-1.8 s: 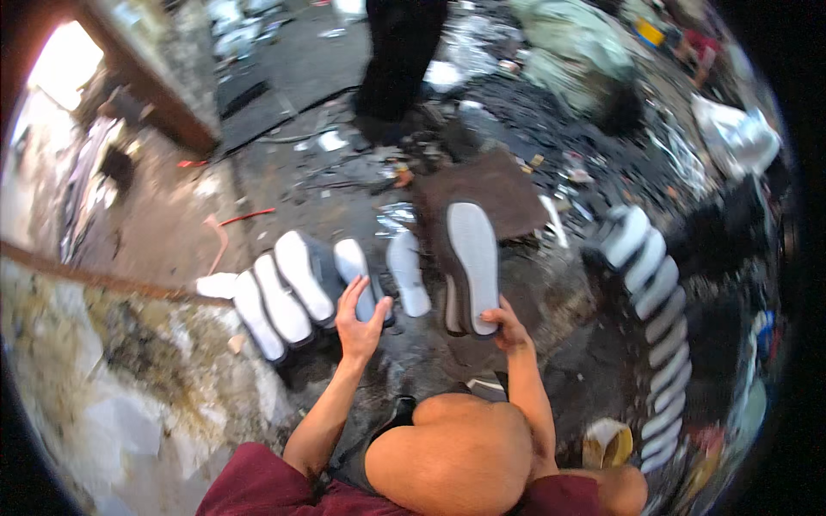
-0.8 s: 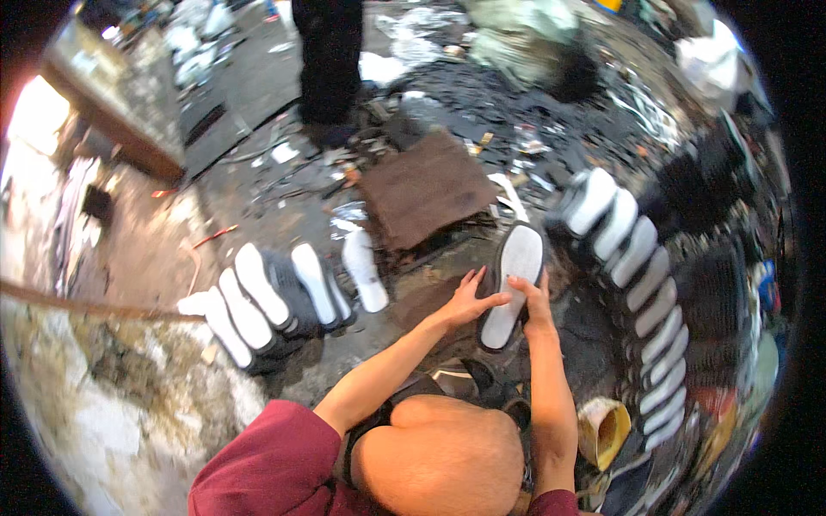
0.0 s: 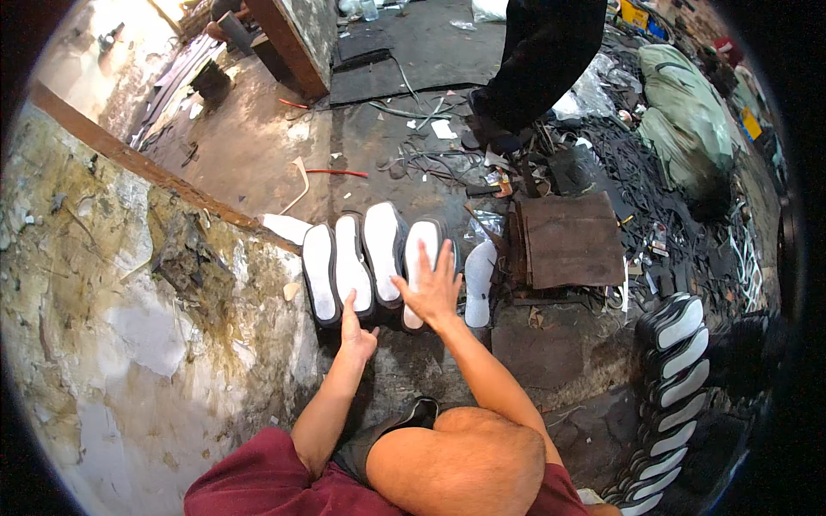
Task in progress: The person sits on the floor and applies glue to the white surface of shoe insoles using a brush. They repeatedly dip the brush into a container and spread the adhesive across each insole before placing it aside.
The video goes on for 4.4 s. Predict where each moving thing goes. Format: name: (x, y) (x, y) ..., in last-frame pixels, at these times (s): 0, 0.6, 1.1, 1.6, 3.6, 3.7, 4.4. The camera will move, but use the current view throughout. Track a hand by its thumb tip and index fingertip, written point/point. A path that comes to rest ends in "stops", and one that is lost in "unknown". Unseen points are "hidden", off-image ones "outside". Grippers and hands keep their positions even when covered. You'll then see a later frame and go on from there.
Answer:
stack of black-and-white insoles: (422, 268) (436, 266) (452, 265) (485, 276) hidden hidden hidden
left hand: (351, 290)/(355, 300) (403, 271)/(392, 251) (400, 264)/(376, 252) (398, 258)/(367, 234) (571, 381)/(618, 341) (565, 375)/(611, 337) (591, 406)/(590, 392)
right hand: (397, 281)/(423, 240) (424, 281)/(422, 258) (442, 280)/(443, 255) (431, 277)/(443, 258) (646, 510)/(665, 498) outside outside

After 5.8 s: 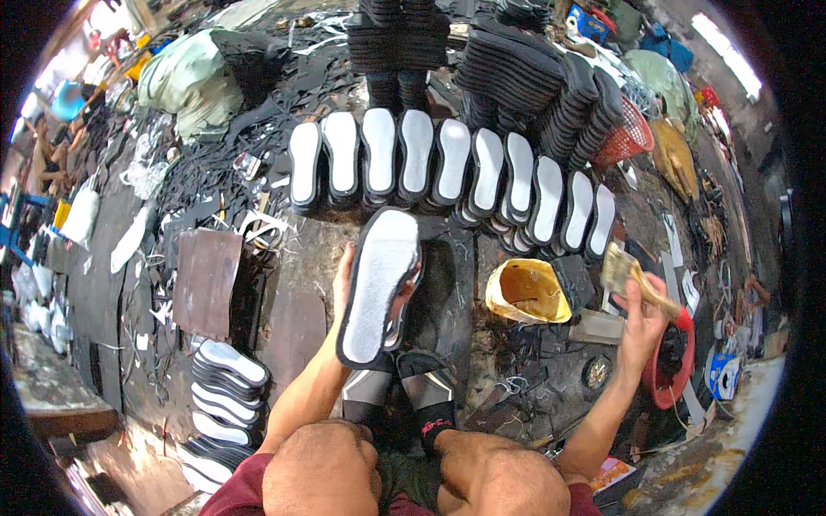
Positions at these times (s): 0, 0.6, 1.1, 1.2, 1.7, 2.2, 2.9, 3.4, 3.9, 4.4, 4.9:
red-tipped wooden glue brush: (638, 284) (370, 316) (380, 344) (344, 275) (378, 310) (512, 304) (539, 282) (588, 333) (410, 293) (386, 372) (368, 276)
white insole with black rim: (378, 284) (372, 278) (339, 278) (341, 289) (318, 289) (289, 166) (301, 155) stops
white insole with black rim: hidden (377, 266) (377, 266) (377, 266) (377, 266) (377, 266) (393, 271) (397, 284) (396, 272) (355, 270) (365, 277)
left hand: (349, 244)/(397, 239) (340, 244)/(386, 243) (303, 254)/(354, 240) (308, 264)/(355, 252) (280, 264)/(326, 242) (255, 172)/(289, 176) (387, 283)/(361, 258) (354, 254)/(396, 250) (359, 247)/(407, 247) (324, 243)/(370, 238) (318, 254)/(361, 240)
right hand: (619, 288)/(628, 279) (380, 318)/(376, 304) (366, 347)/(365, 328) (361, 285)/(364, 269) (366, 334)/(369, 315) (498, 316)/(512, 296) (539, 286)/(548, 284) (591, 336)/(600, 334) (411, 300)/(416, 282) (376, 352)/(366, 340) (376, 287)/(377, 270)

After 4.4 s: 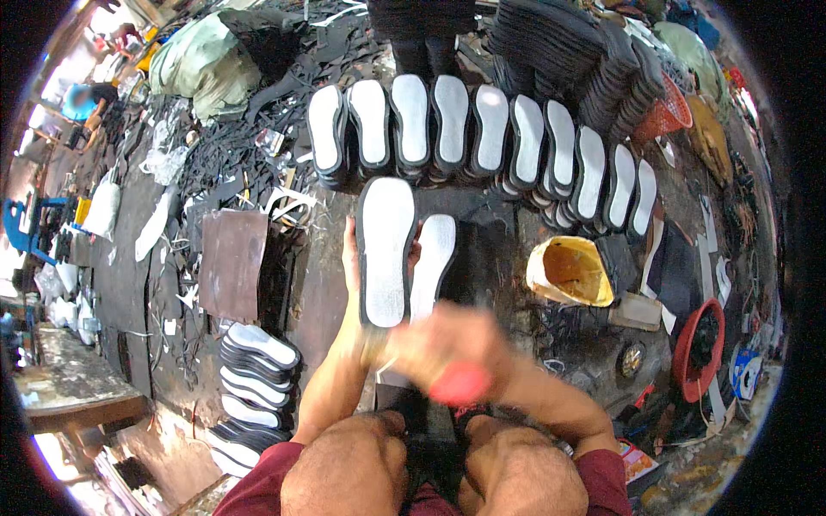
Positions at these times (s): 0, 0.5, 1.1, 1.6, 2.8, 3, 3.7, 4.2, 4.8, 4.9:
red-tipped wooden glue brush: (419, 361) (400, 256) (425, 327) (594, 293) (541, 249) (517, 236) (372, 381) (395, 288) (433, 291) (428, 350)
white insole with black rim: (386, 250) (401, 261) (362, 247) (345, 132) (357, 120) stops
white insole with black rim: (432, 262) (432, 262) (432, 262) (432, 262) (410, 257) (403, 245) (367, 251) (385, 248) (365, 259) (362, 259)
left hand: (351, 220)/(401, 212) (344, 233)/(391, 215) (325, 218)/(374, 200) (296, 149)/(332, 153) (380, 233)/(414, 216) (360, 205)/(420, 199) (330, 217)/(384, 208) (329, 226)/(375, 206) (325, 232)/(376, 215) (323, 231)/(374, 219)
right hand: (410, 341)/(398, 329) (409, 268)/(411, 250) (416, 348)/(418, 327) (575, 302)/(592, 281) (525, 257)/(536, 238) (497, 247)/(511, 223) (392, 356)/(379, 345) (397, 301)/(398, 282) (414, 315)/(422, 293) (427, 364)/(429, 342)

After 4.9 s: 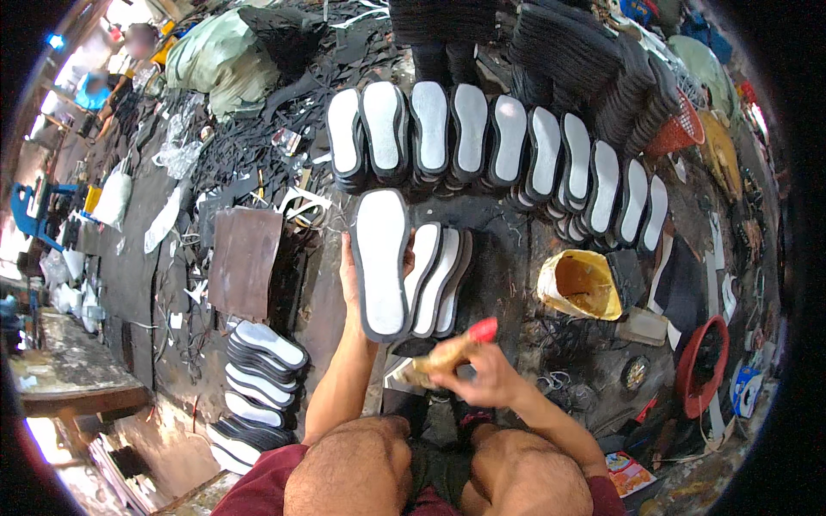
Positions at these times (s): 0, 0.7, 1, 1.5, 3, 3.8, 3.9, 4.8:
red-tipped wooden glue brush: (443, 356) (632, 303) (595, 279) (622, 344) (456, 179) (628, 323) (617, 321) (636, 342)
white insole with black rim: (382, 263) (425, 122) stops
white insole with black rim: (423, 258) (414, 267) (422, 276) (432, 250) (429, 281) (459, 183) (472, 128) (472, 128)
left hand: (344, 233)/(394, 223) (413, 261)/(388, 243) (415, 258)/(414, 249) (389, 203)/(452, 200) (374, 233)/(424, 221) (408, 142)/(456, 152) (394, 139)/(423, 144) (402, 216)/(453, 212)
right hand: (441, 371)/(444, 348) (621, 304)/(628, 292) (589, 284)/(603, 284) (623, 345)/(633, 344) (454, 205)/(464, 191) (606, 329)/(622, 310) (604, 331)/(620, 312) (629, 344)/(640, 344)

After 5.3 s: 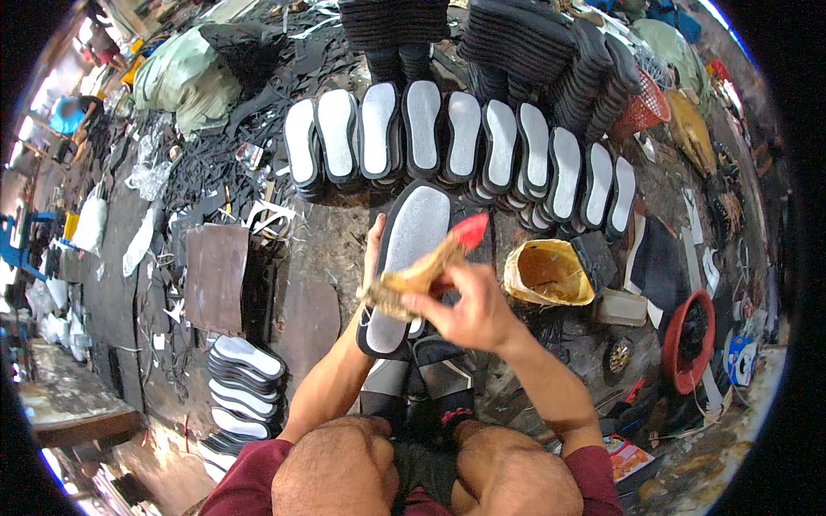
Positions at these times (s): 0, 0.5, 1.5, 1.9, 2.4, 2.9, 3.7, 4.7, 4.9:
red-tipped wooden glue brush: (421, 273) (451, 272) (438, 358) (604, 324) (583, 320) (590, 336) (617, 295) (389, 354) (457, 330)
white insole with black rim: (407, 258) (374, 258) (372, 262) (447, 136) (439, 127) (474, 109) (468, 135) stops
white insole with black rim: (422, 277) (422, 277) (422, 277) (422, 277) (422, 277) (422, 277) (416, 282) (386, 261) (378, 253)
left hand: (379, 220)/(432, 219) (339, 214)/(391, 207) (339, 229)/(386, 220) (389, 127)/(427, 136) (460, 169)/(429, 178) (474, 153)/(458, 145) (404, 278)/(391, 260) (351, 218)/(399, 219) (342, 212)/(393, 202)
right hand: (423, 282)/(429, 261) (422, 294)/(418, 281) (437, 365)/(442, 344) (582, 327)/(596, 312) (565, 326)/(580, 311) (577, 341)/(590, 328) (591, 296)/(597, 292) (395, 352)/(389, 341) (413, 329)/(410, 318)

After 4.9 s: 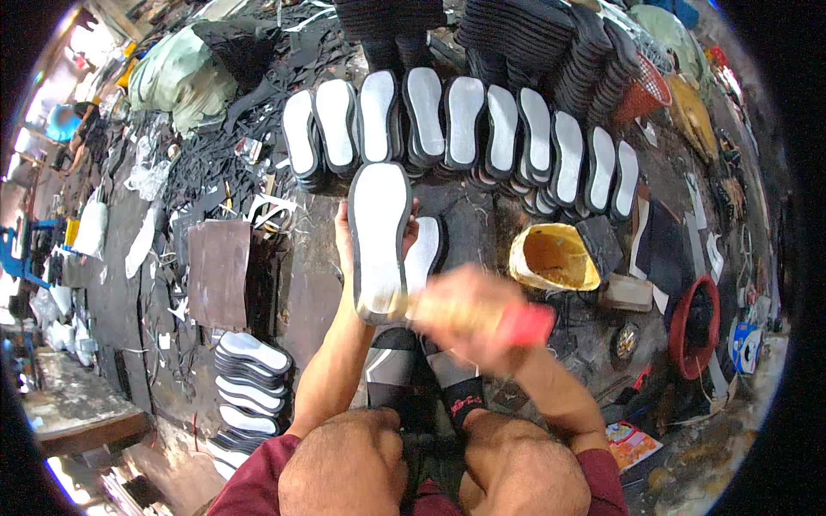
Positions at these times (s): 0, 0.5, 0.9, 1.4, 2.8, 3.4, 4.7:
red-tipped wooden glue brush: (465, 316) (437, 163) (460, 233) (583, 299) (609, 276) (586, 324) (425, 326)
white insole with black rim: (381, 239) (411, 266) (401, 241) (393, 288) (508, 124) stops
white insole with black rim: (422, 253) (422, 253) (422, 253) (422, 253) (410, 262) (418, 249) (371, 245)
left hand: (343, 200)/(395, 188) (350, 223)/(401, 202) (351, 210)/(396, 195) (352, 251)/(382, 234) (414, 265)/(391, 233) (385, 213)/(433, 205) (340, 203)/(392, 192)
right hand: (419, 316)/(415, 305) (425, 198)/(437, 184) (447, 256)/(454, 239) (560, 306)/(579, 285) (591, 278)/(596, 270) (581, 324)/(591, 317) (418, 326)/(418, 310)

